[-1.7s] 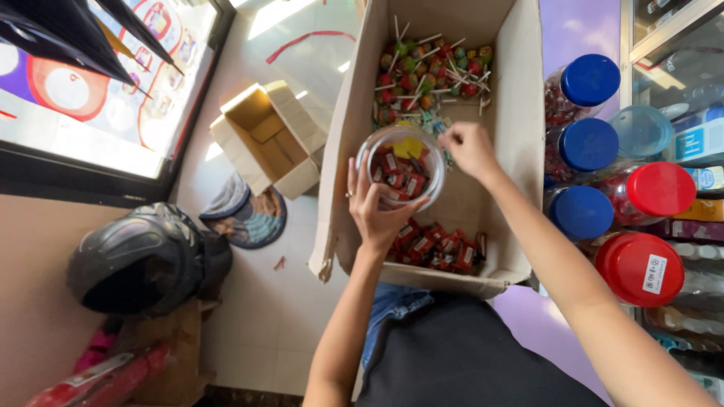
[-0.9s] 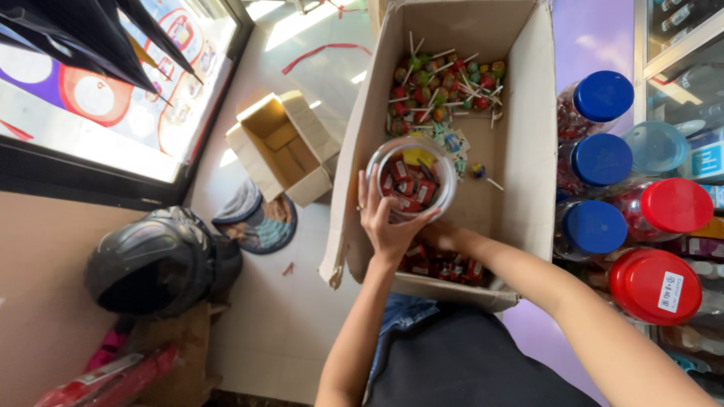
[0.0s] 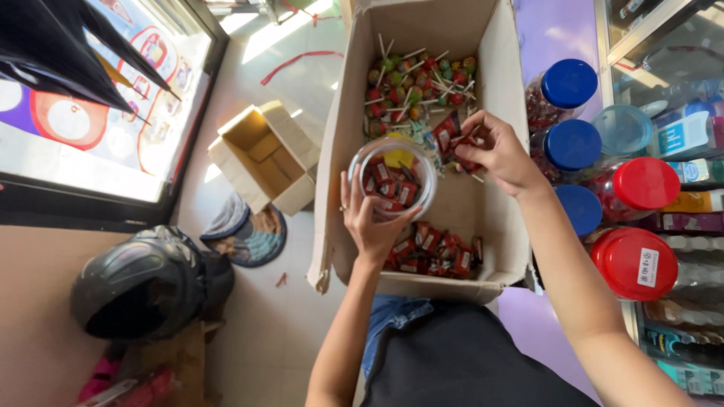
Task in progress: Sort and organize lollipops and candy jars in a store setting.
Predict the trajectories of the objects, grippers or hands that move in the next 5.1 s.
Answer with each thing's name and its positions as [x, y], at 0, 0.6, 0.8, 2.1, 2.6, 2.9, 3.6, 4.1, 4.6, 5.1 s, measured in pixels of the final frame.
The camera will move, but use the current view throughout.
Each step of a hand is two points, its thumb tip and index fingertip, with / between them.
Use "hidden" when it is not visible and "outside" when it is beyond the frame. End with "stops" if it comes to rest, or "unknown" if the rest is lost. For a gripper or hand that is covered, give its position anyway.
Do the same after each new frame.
handful of red wrapped candies: [457, 141] [427, 146] [415, 161] hidden hidden hidden hidden hidden hidden hidden
handful of red wrapped candies: hidden hidden hidden hidden hidden [415, 247] [460, 192] [426, 149] [418, 153] [409, 182]
right hand: [456, 147]/[463, 131] [417, 158]/[418, 127] [408, 167]/[405, 118] [420, 244]/[414, 215] [417, 264]/[409, 229] [409, 260]/[402, 243] [458, 187]/[452, 187] [432, 147]/[422, 139] [418, 156]/[416, 144] [414, 171]/[412, 155]

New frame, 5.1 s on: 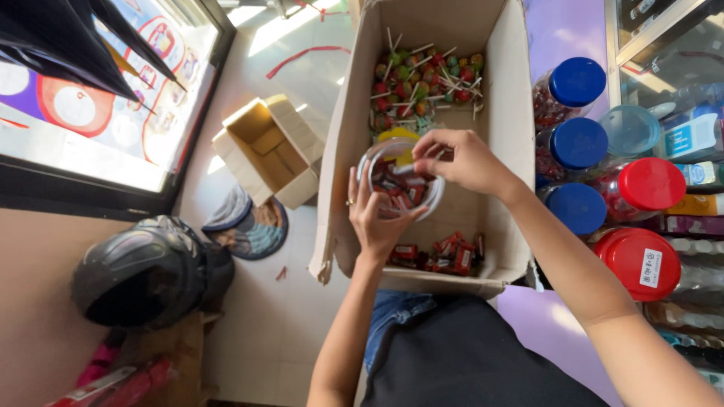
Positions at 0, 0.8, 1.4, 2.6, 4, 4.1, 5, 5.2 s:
handful of red wrapped candies: hidden hidden hidden hidden [434, 150] [435, 142] [417, 168] [415, 170]
right hand: [419, 168]/[418, 153] [437, 246]/[436, 226] [430, 246]/[432, 221] [436, 248]/[435, 246] [431, 149]/[435, 146] [435, 135]/[440, 138] [410, 154]/[401, 148] [414, 151]/[401, 156]

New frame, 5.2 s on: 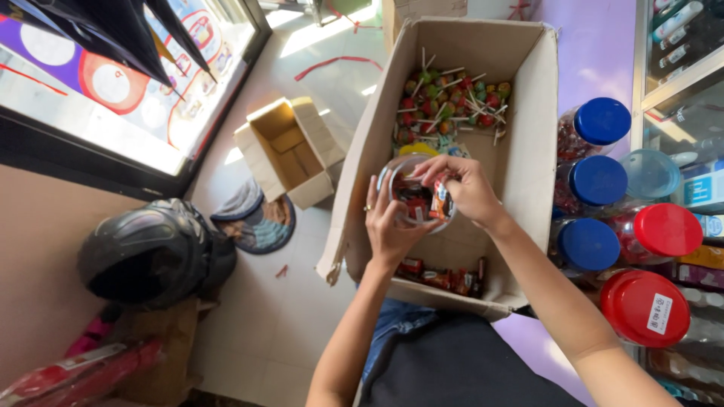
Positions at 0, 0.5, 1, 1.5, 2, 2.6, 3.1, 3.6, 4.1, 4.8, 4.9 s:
clear plastic candy jar: [417, 194] [418, 195] [419, 196] [419, 197] [416, 196] [415, 197] [420, 201] [423, 202] [423, 202] [421, 211] [420, 210]
handful of red wrapped candies: hidden hidden hidden hidden hidden [424, 279] [494, 215] [457, 193] [456, 184] [439, 191] [439, 193]
left hand: [438, 215]/[404, 213] [437, 216]/[404, 215] [437, 217]/[406, 215] [437, 219]/[404, 218] [436, 218]/[402, 218] [434, 220]/[400, 217] [437, 225]/[404, 219] [439, 225]/[407, 221] [440, 226]/[406, 223] [439, 237]/[405, 232] [439, 237]/[405, 232]
right hand: [439, 176]/[427, 179] [451, 158]/[443, 158] [456, 226]/[453, 218] [437, 280]/[425, 262] [448, 294]/[432, 276] [447, 287]/[433, 276] [503, 223]/[496, 219] [465, 195]/[459, 195] [461, 178]/[465, 188] [441, 189]/[439, 180] [438, 201]/[434, 185]

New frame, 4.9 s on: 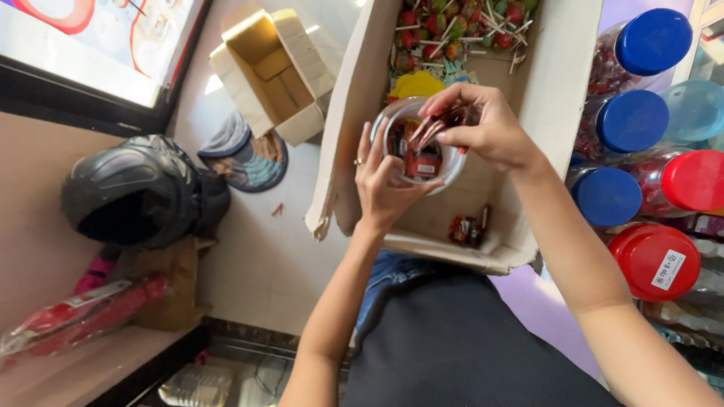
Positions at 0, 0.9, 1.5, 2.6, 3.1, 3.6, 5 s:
handful of red wrapped candies: [439, 125] [435, 127] [420, 138] hidden hidden hidden hidden
handful of red wrapped candies: [469, 228] [469, 228] [469, 228] [457, 215] [458, 220] [464, 219] [527, 128]
right hand: [438, 135]/[434, 115] [446, 109]/[439, 110] [427, 135]/[422, 128] [463, 224]/[452, 217] [470, 234]/[460, 233] [473, 239]/[464, 234] [513, 150]/[516, 133]

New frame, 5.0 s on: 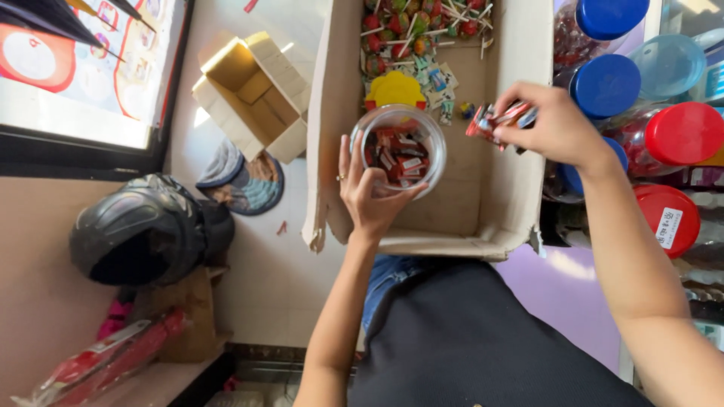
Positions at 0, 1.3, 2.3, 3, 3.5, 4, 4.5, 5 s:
clear plastic candy jar: [398, 153] [406, 159] [370, 135] [376, 131] [392, 147] [406, 155] [413, 161] [416, 171]
handful of red wrapped candies: [499, 122] [442, 127] hidden hidden hidden hidden hidden hidden
handful of red wrapped candies: hidden hidden [385, 217] [410, 211] [480, 87] [467, 139] [462, 123] hidden
left hand: [421, 178]/[382, 180] [427, 187]/[385, 188] [394, 165]/[348, 170] [400, 161]/[355, 166] [418, 176]/[376, 177] [426, 189]/[388, 180] [427, 197]/[389, 183] [427, 202]/[394, 183]
right hand: [494, 140]/[494, 124] [435, 132]/[446, 128] [367, 210]/[358, 192] [410, 227]/[397, 214] [469, 85]/[477, 81] [457, 117]/[450, 112] [452, 134]/[445, 80] [459, 85]/[464, 53]

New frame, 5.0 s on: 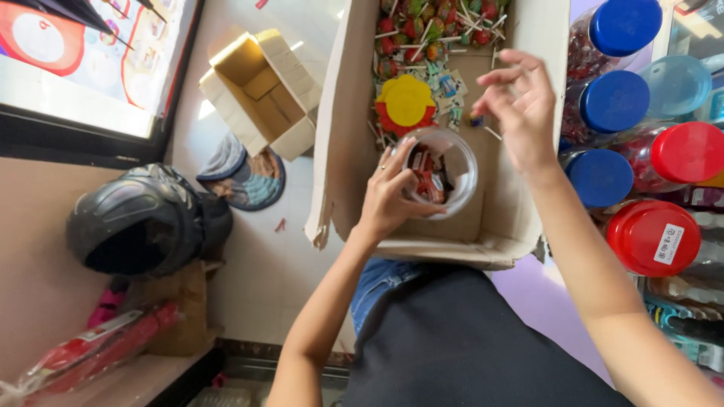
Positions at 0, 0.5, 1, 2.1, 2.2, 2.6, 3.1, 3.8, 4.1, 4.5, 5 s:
clear plastic candy jar: [433, 174] [454, 179] [455, 168] [440, 177] [443, 176] [442, 178] [444, 177] [443, 171] [441, 171] [441, 168] [456, 165]
yellow and red jar lid: [405, 105] [405, 105] [397, 63] [457, 119] [460, 119] [463, 132] [478, 126] [474, 119] [476, 122] [478, 117] [505, 116]
left hand: [442, 206]/[411, 184] [456, 216]/[434, 191] [446, 205]/[426, 185] [445, 203]/[425, 138] [446, 204]/[424, 135] [443, 208]/[420, 134] [445, 207]/[419, 134] [446, 204]/[422, 130] [446, 203]/[422, 129] [447, 197]/[421, 129] [455, 200]/[428, 118]
right hand: [485, 91]/[492, 60] [405, 129]/[397, 75] [408, 129]/[381, 76] [470, 205]/[406, 165] [458, 206]/[413, 152] [462, 204]/[413, 150] [451, 178]/[440, 121] [430, 197]/[430, 119] [463, 203]/[407, 162] [456, 202]/[410, 151] [466, 208]/[446, 126]

